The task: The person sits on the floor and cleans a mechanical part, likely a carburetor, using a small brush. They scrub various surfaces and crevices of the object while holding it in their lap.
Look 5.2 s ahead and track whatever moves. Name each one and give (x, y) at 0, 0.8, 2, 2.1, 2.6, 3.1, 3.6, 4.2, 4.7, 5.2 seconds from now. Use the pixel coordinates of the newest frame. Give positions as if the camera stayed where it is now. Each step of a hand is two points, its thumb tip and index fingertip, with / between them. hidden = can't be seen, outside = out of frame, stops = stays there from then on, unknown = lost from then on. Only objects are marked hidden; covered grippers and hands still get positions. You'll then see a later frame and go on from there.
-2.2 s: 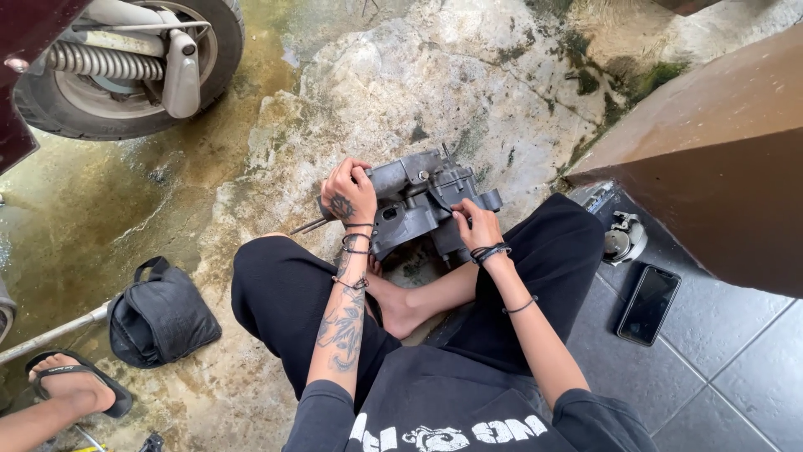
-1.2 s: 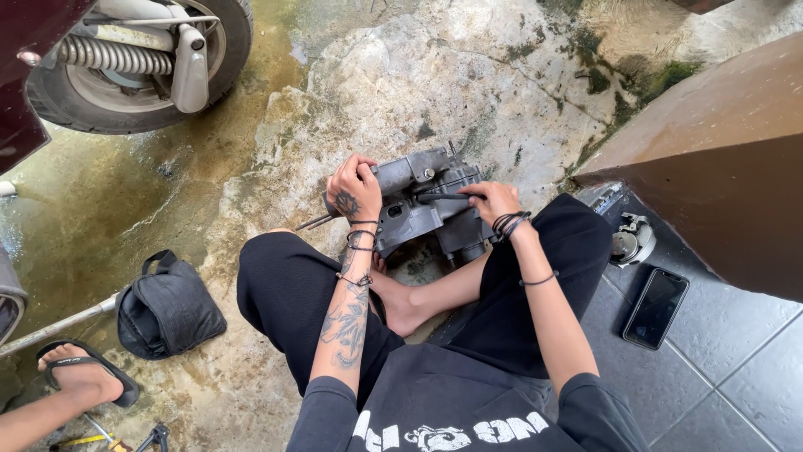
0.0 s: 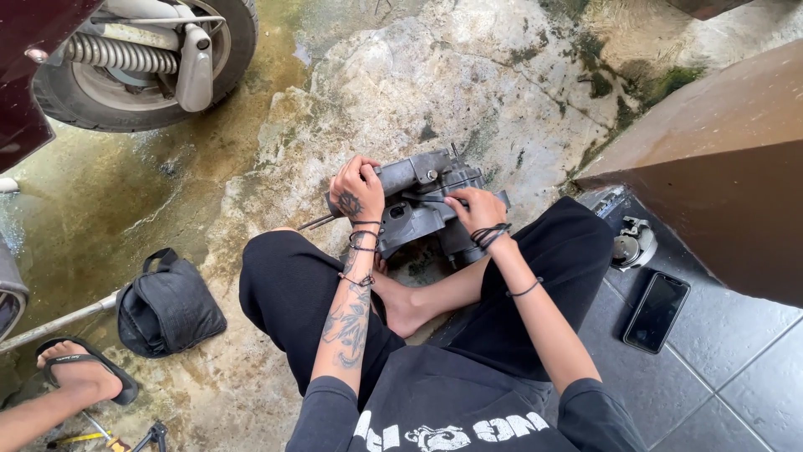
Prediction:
slim black brush tool: (437, 198) (433, 206) (440, 186) (437, 186) (439, 185) (442, 186) (434, 196) (438, 193) (457, 193) (452, 220)
right hand: (445, 199)/(445, 197) (442, 212)/(451, 214) (437, 193)/(460, 182) (433, 194)/(457, 183) (436, 191)/(457, 181) (435, 193)/(456, 180) (416, 203)/(440, 191) (424, 201)/(447, 190) (462, 196)/(472, 192) (453, 221)/(472, 220)

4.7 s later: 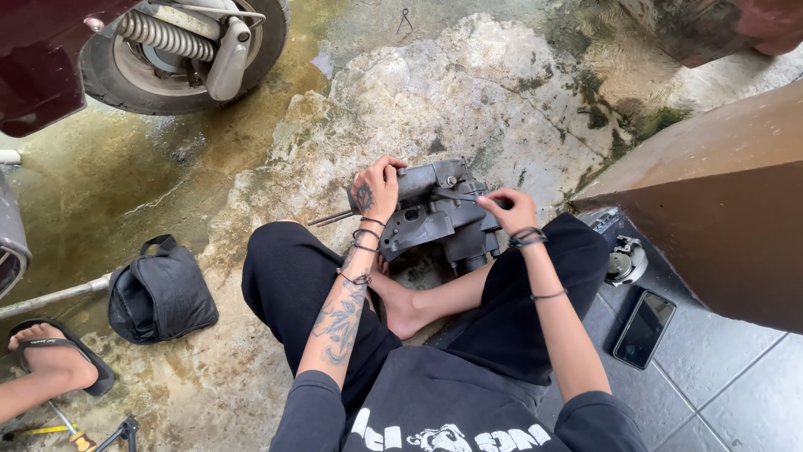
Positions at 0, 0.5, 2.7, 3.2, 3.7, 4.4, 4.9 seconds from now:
slim black brush tool: (469, 197) (462, 223) (490, 215) (499, 215) (495, 212) (470, 215) (481, 210)
right hand: (474, 200)/(483, 197) (464, 223)/(480, 224) (490, 227)/(491, 215) (499, 218)/(496, 211) (495, 219)/(496, 210) (470, 235)/(474, 226) (479, 223)/(482, 219)

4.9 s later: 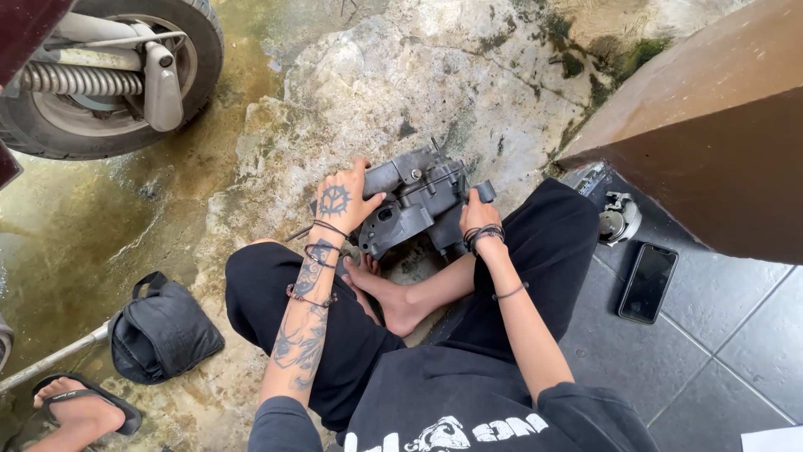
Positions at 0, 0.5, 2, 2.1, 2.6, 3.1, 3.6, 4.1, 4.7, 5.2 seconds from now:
slim black brush tool: (465, 192) (463, 198) (454, 198) (458, 211) (456, 215) (459, 206) (467, 192) (467, 193) (476, 174) (474, 176)
right hand: (465, 206)/(468, 201) (467, 207)/(468, 201) (456, 208)/(454, 199) (460, 223)/(457, 208) (458, 224)/(455, 210) (463, 219)/(462, 207) (469, 211)/(470, 204) (472, 211)/(472, 204) (482, 185)/(478, 176) (483, 185)/(478, 181)

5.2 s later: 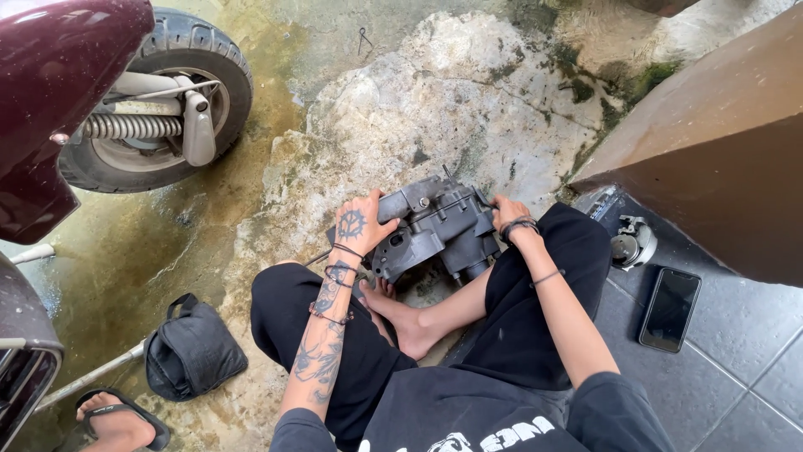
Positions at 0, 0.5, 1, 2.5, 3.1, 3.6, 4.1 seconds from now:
slim black brush tool: (486, 201) (463, 197) (451, 183) (464, 239) (467, 238) (491, 204) (481, 214)
left hand: (397, 222)/(379, 200) (400, 218)/(385, 191) (408, 208)/(388, 194) (366, 185)/(361, 179) (362, 183)/(361, 184) (366, 183)/(364, 183) (368, 184)/(368, 186)
right hand: (495, 210)/(490, 205) (474, 210)/(467, 198) (455, 193)/(450, 188) (464, 242)/(473, 231) (464, 248)/(452, 254) (489, 213)/(483, 211) (464, 227)/(467, 227)

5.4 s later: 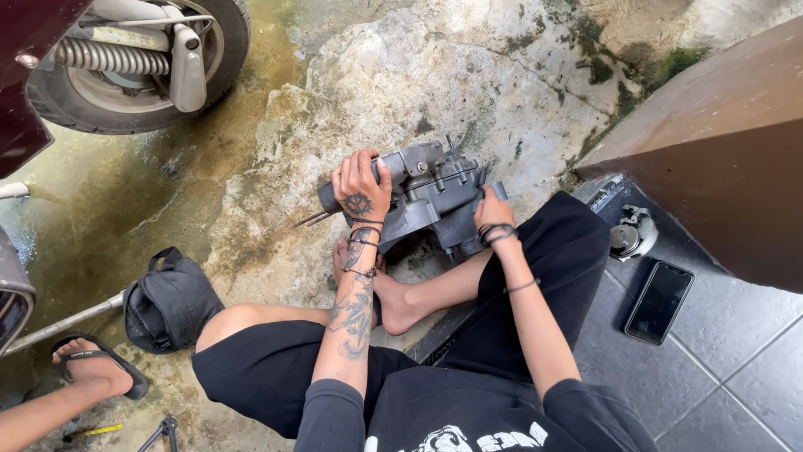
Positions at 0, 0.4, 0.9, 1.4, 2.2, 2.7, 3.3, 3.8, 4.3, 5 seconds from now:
slim black brush tool: (483, 185) (483, 184) (479, 195) (475, 204) (457, 212) (449, 224) (457, 215) (471, 192) (480, 192) (477, 210)
right hand: (479, 200)/(481, 186) (477, 203)/(478, 194) (477, 212)/(477, 197) (476, 222)/(472, 204) (466, 232)/(459, 212) (459, 248)/(450, 224) (463, 243)/(460, 217) (473, 211)/(470, 193) (482, 207)/(480, 190) (477, 227)/(476, 212)

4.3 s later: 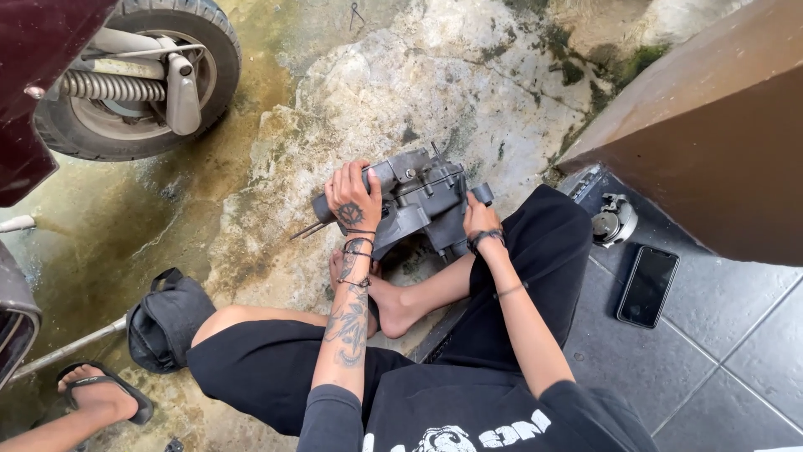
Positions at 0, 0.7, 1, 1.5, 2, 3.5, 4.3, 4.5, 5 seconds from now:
slim black brush tool: (465, 192) (463, 209) (435, 241) (481, 223) (458, 233) (496, 225) (480, 213) (483, 209) (486, 207)
right hand: (469, 206)/(466, 191) (464, 225)/(463, 211) (431, 255)/(438, 229) (496, 225)/(497, 222) (456, 230)/(462, 232) (501, 217)/(508, 213) (479, 212)/(492, 208) stops

